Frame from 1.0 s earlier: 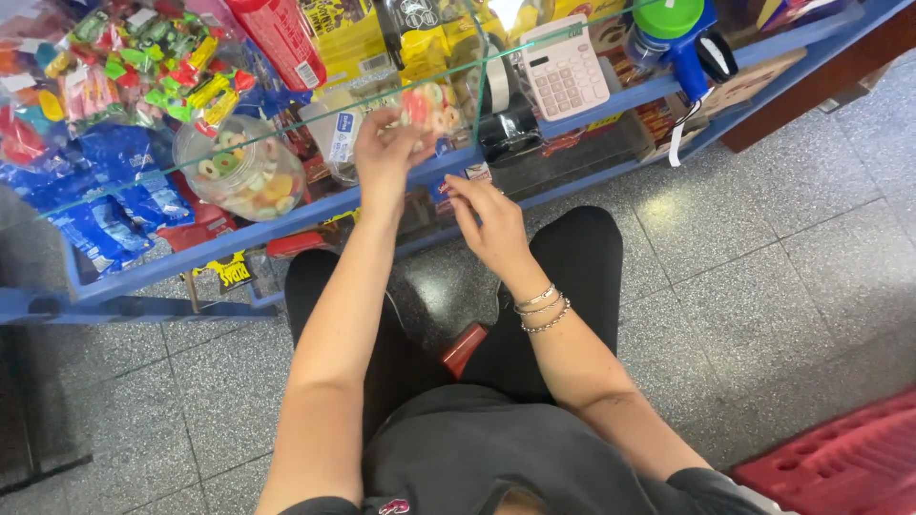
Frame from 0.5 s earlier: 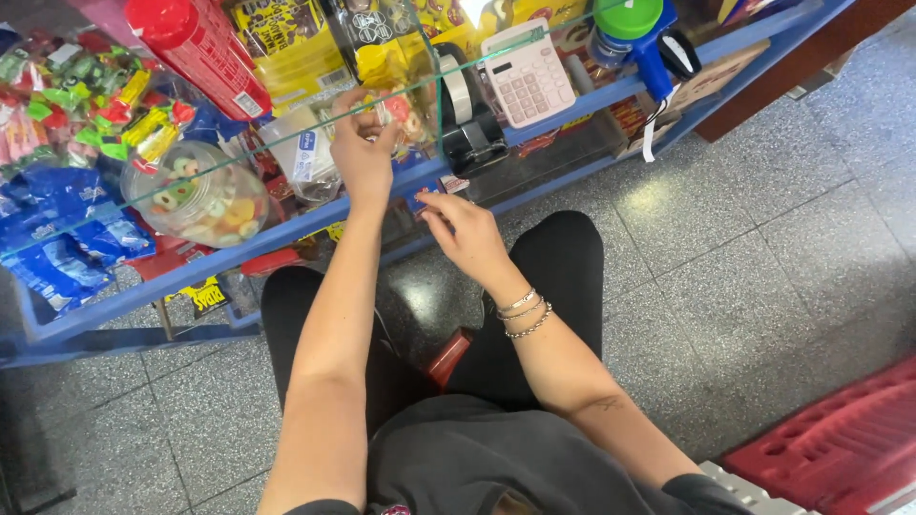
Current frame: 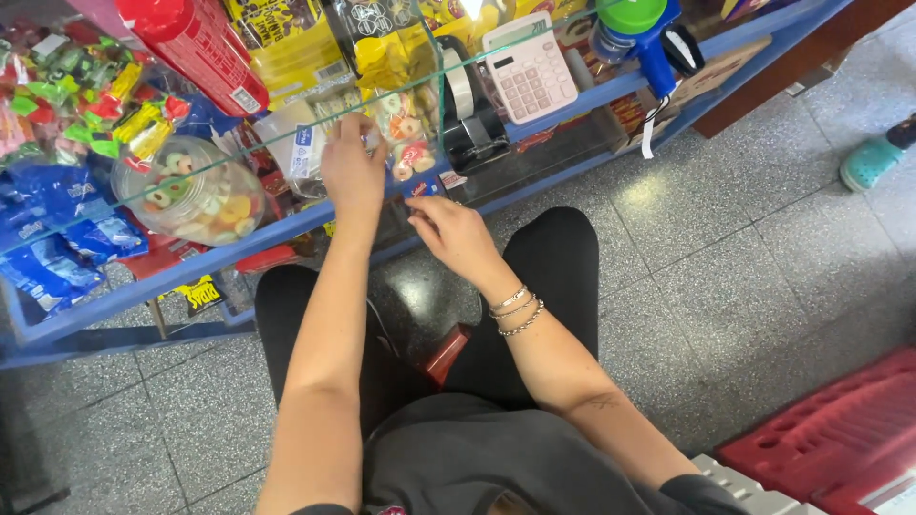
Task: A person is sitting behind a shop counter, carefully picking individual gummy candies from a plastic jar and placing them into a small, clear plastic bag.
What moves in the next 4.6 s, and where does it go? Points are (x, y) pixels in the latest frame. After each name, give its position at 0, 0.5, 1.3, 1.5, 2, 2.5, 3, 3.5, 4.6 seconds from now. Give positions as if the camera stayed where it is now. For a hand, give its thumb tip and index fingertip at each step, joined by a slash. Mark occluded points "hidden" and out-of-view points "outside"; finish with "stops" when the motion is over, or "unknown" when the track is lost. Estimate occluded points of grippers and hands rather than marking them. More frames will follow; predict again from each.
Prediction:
clear bag of ring-shaped gummy candies: (405, 136) (405, 136) (393, 120) (391, 118) (394, 117) (392, 120) (402, 129) stops
clear plastic package with blue and white label: (299, 149) (299, 149) (299, 149) (299, 149) (299, 149) (299, 149) (299, 149) (294, 155) (263, 150)
left hand: (380, 146)/(369, 130) (410, 177)/(414, 160) (419, 268)/(427, 258) (416, 268)/(422, 260) (422, 271)/(426, 263) (407, 273)/(417, 263) (321, 217)/(324, 191) (315, 174)/(323, 162) (305, 152)/(305, 155)
right hand: (413, 218)/(406, 204) (423, 209)/(418, 203) (395, 177)/(397, 155) (393, 158)/(396, 128) (392, 154)/(398, 142) (378, 166)/(376, 153) (364, 197)/(354, 188) (358, 191)/(348, 184) (377, 203)/(364, 196)

